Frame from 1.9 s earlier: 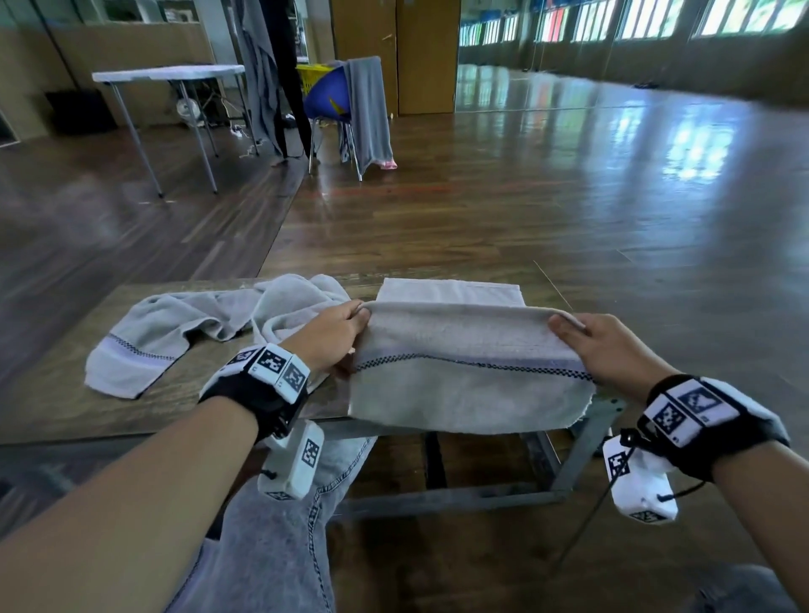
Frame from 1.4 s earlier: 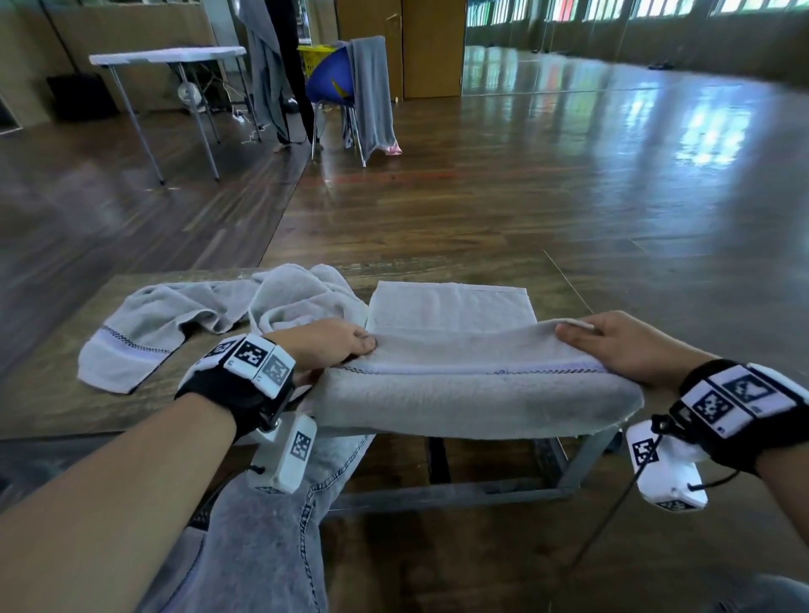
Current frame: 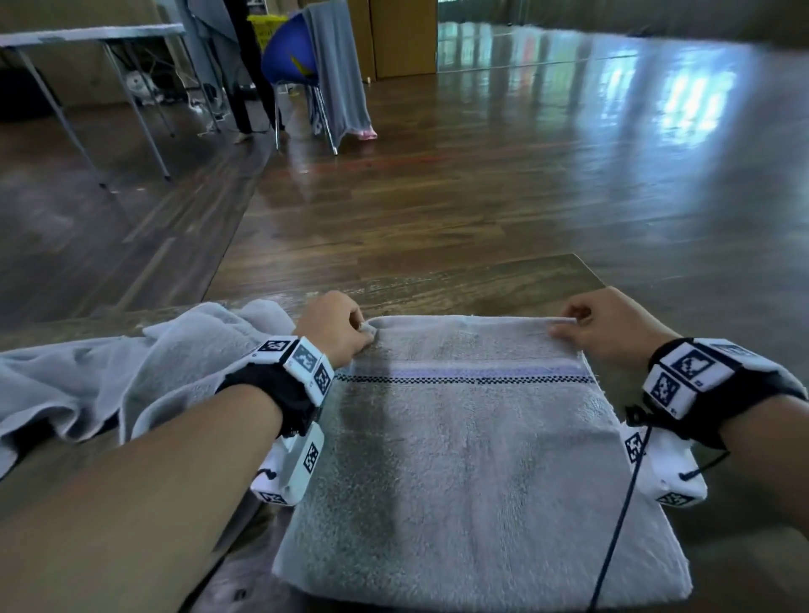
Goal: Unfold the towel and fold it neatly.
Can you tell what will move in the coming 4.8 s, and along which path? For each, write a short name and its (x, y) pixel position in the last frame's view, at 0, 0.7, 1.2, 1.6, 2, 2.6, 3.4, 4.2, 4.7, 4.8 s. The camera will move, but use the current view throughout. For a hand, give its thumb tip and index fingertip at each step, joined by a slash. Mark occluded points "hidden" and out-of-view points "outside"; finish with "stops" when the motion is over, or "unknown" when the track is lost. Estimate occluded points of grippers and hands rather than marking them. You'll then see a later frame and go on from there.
light grey towel with checkered stripe: (474, 455) (472, 501) (573, 576) (583, 579) (583, 582) (573, 571) (566, 587) (516, 403) (495, 222) (491, 228)
left hand: (372, 330)/(355, 342) (277, 440)/(278, 432) (582, 415)/(555, 400) (614, 428)/(571, 432) (626, 429)/(597, 421) (599, 412)/(576, 395) (491, 420)/(489, 414) (239, 231)/(258, 237) (215, 47)/(220, 67) (243, 98)/(239, 107)
right hand: (548, 332)/(562, 343) (598, 364)/(595, 357) (591, 435)/(589, 423) (597, 436)/(600, 427) (588, 409)/(613, 411) (579, 390)/(588, 384) (685, 288)/(676, 270) outside (796, 52)/outside (800, 108)/outside

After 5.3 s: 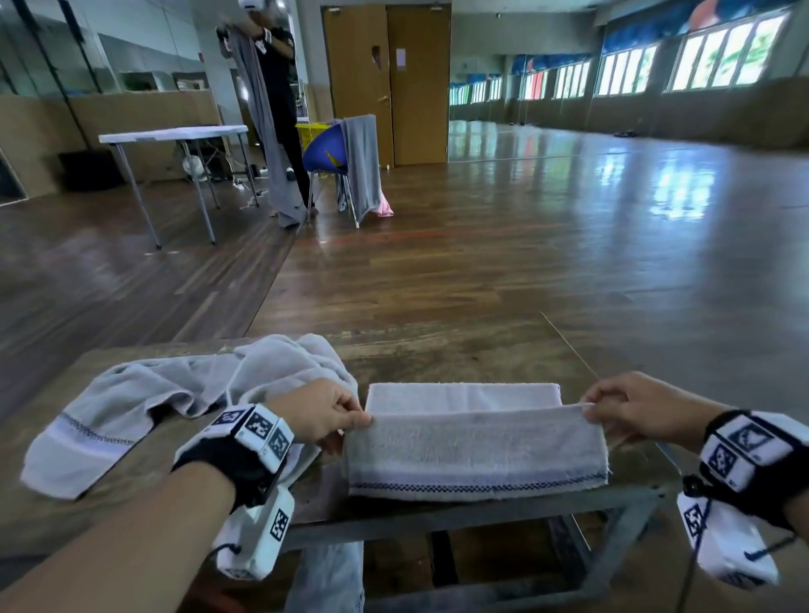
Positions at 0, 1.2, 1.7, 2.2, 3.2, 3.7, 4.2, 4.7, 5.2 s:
light grey towel with checkered stripe: (473, 442) (464, 328) (466, 409) (466, 408) (460, 435) (463, 435) (469, 437) (462, 436) (463, 435)
left hand: (371, 417)/(357, 428) (375, 316)/(380, 308) (381, 409)/(360, 421) (375, 395)/(370, 393) (449, 427)/(448, 394) (441, 430)/(427, 390) (420, 422)/(410, 388) (407, 422)/(385, 388) (418, 434)/(382, 445)
right hand: (583, 414)/(585, 421) (568, 325)/(562, 303) (563, 423)/(572, 423) (550, 426)/(554, 412) (460, 434)/(463, 399) (487, 436)/(502, 398) (523, 438)/(543, 401) (519, 435)/(539, 401) (498, 438)/(495, 426)

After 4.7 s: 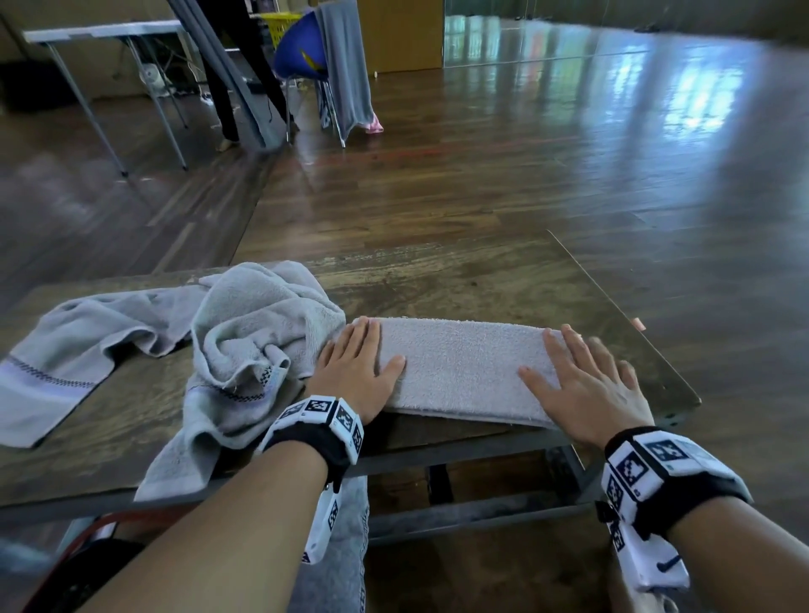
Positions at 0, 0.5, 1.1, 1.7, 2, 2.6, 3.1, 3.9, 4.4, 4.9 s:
light grey towel with checkered stripe: (460, 369) (462, 369) (479, 376) (500, 367) (490, 354) (484, 350) (444, 353) (446, 358) stops
left hand: (399, 355)/(374, 319) (412, 369)/(372, 381) (410, 429)/(406, 436) (445, 364)/(445, 394) (436, 332)/(430, 364) (443, 327)/(422, 342) (502, 377)/(468, 341) (519, 386)/(518, 377) (459, 365)/(445, 318) (440, 345)/(424, 313)
right hand: (525, 367)/(548, 329) (502, 371)/(499, 358) (551, 472)/(499, 383) (525, 353)/(527, 361) (516, 334)/(524, 325) (512, 325)/(511, 304) (510, 367)/(503, 369) (534, 352)/(510, 338) (452, 339)/(446, 328) (452, 345)/(460, 312)

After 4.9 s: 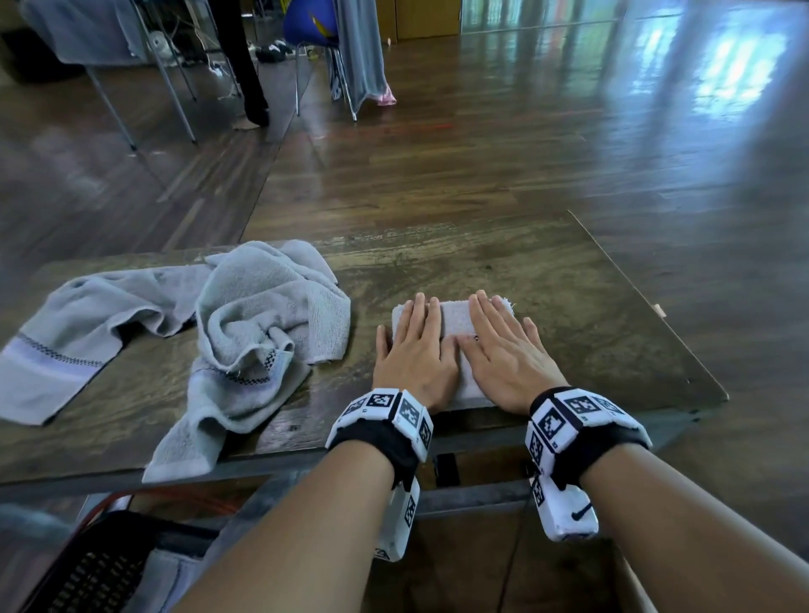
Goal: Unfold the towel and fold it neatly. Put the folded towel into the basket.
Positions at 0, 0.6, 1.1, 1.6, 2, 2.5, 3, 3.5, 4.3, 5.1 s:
light grey towel with checkered stripe: (455, 348) (454, 355) (439, 365) (141, 387) outside outside outside hidden hidden hidden
light grey towel with checkered stripe: (257, 339) (257, 339) (257, 339) (257, 339) (257, 339) (257, 339) (257, 339) (257, 339) (267, 314) (323, 272)
left hand: (451, 332)/(435, 298) (424, 339)/(409, 304) (417, 329)/(396, 334) (31, 379)/(28, 394) outside outside outside outside (276, 366)/(247, 335) (179, 127)/(184, 133)
right hand: (464, 333)/(473, 298) (479, 347)/(496, 309) (463, 350)/(490, 312) (212, 362)/(245, 284) outside outside outside outside (275, 364)/(281, 344) (387, 205)/(416, 223)

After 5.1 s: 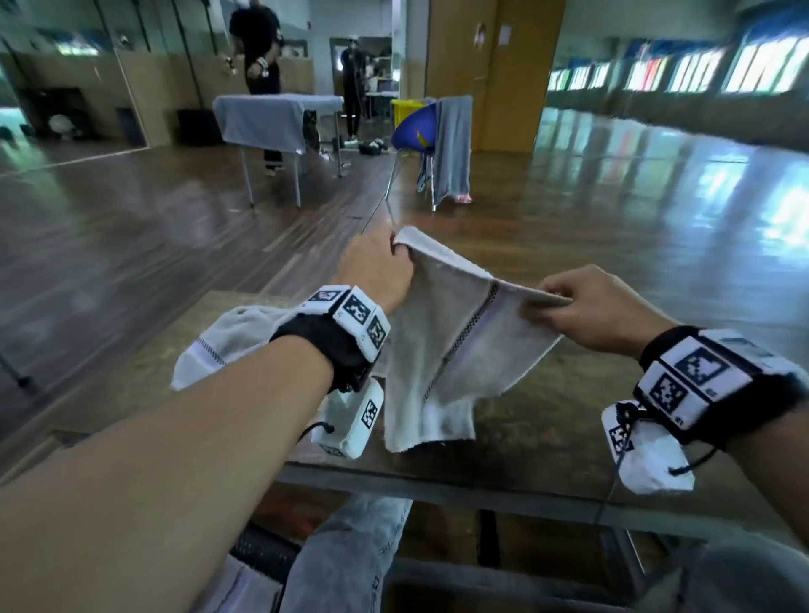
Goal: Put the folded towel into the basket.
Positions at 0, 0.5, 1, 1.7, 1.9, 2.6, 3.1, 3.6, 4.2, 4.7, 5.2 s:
light grey towel with checkered stripe: (449, 341) (531, 395) (476, 391) (402, 402) (404, 400) (459, 414) (481, 429) (501, 266) (493, 279) (475, 288) (498, 332)
left hand: (399, 242)/(393, 242) (521, 293)/(525, 306) (465, 335)/(469, 286) (371, 352)/(332, 375) (360, 362)/(343, 367) (420, 397)/(433, 400) (456, 400)/(469, 405) (442, 233)/(454, 233) (447, 238)/(452, 230) (426, 263)/(430, 262) (417, 329)/(426, 336)
right hand: (517, 307)/(534, 322) (538, 298)/(548, 299) (495, 329)/(480, 336) (461, 395)/(480, 408) (463, 372)/(480, 392) (486, 401)/(491, 411) (495, 413)/(505, 422) (566, 245)/(560, 254) (563, 269)/(553, 258) (539, 268)/(530, 262) (581, 360)/(570, 363)

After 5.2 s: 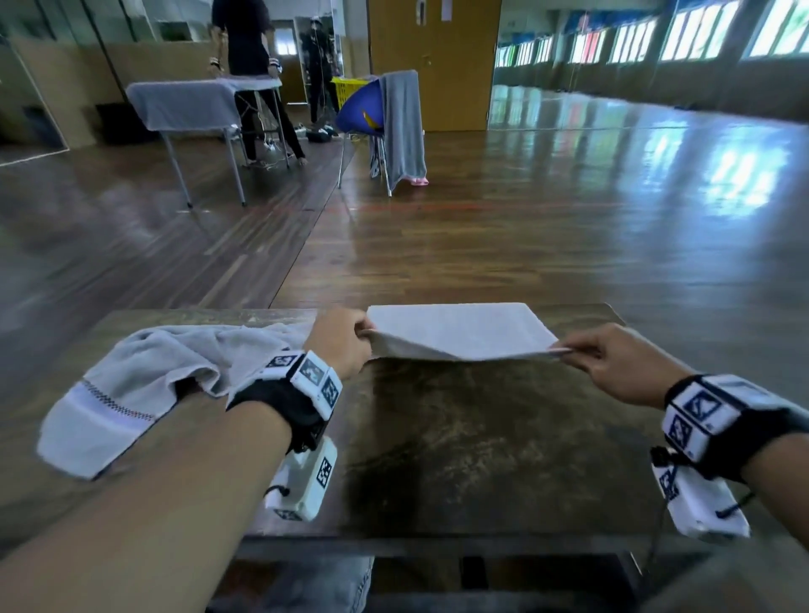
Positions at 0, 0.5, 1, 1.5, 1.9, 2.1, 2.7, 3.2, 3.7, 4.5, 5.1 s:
light grey towel with checkered stripe: (458, 331) (519, 420) (533, 525) (504, 448) (495, 461) (493, 471) (488, 488) (536, 498) (526, 495) (532, 505) (529, 494)
left hand: (358, 337)/(370, 344) (352, 389)/(329, 415) (383, 472)/(379, 488) (404, 335)/(395, 347) (405, 353)/(399, 359) (384, 368)/(381, 377) (454, 385)/(452, 368) (549, 389)/(537, 383) (526, 393)/(513, 403) (536, 403)/(526, 440) (539, 367)/(527, 373)
right hand: (558, 354)/(545, 359) (684, 418)/(681, 441) (675, 485)/(668, 502) (582, 346)/(593, 352) (569, 381)/(568, 375) (560, 377)/(559, 376) (497, 373)/(495, 378) (549, 391)/(543, 382) (563, 382)/(550, 379) (557, 382)/(554, 387) (545, 372)/(545, 375)

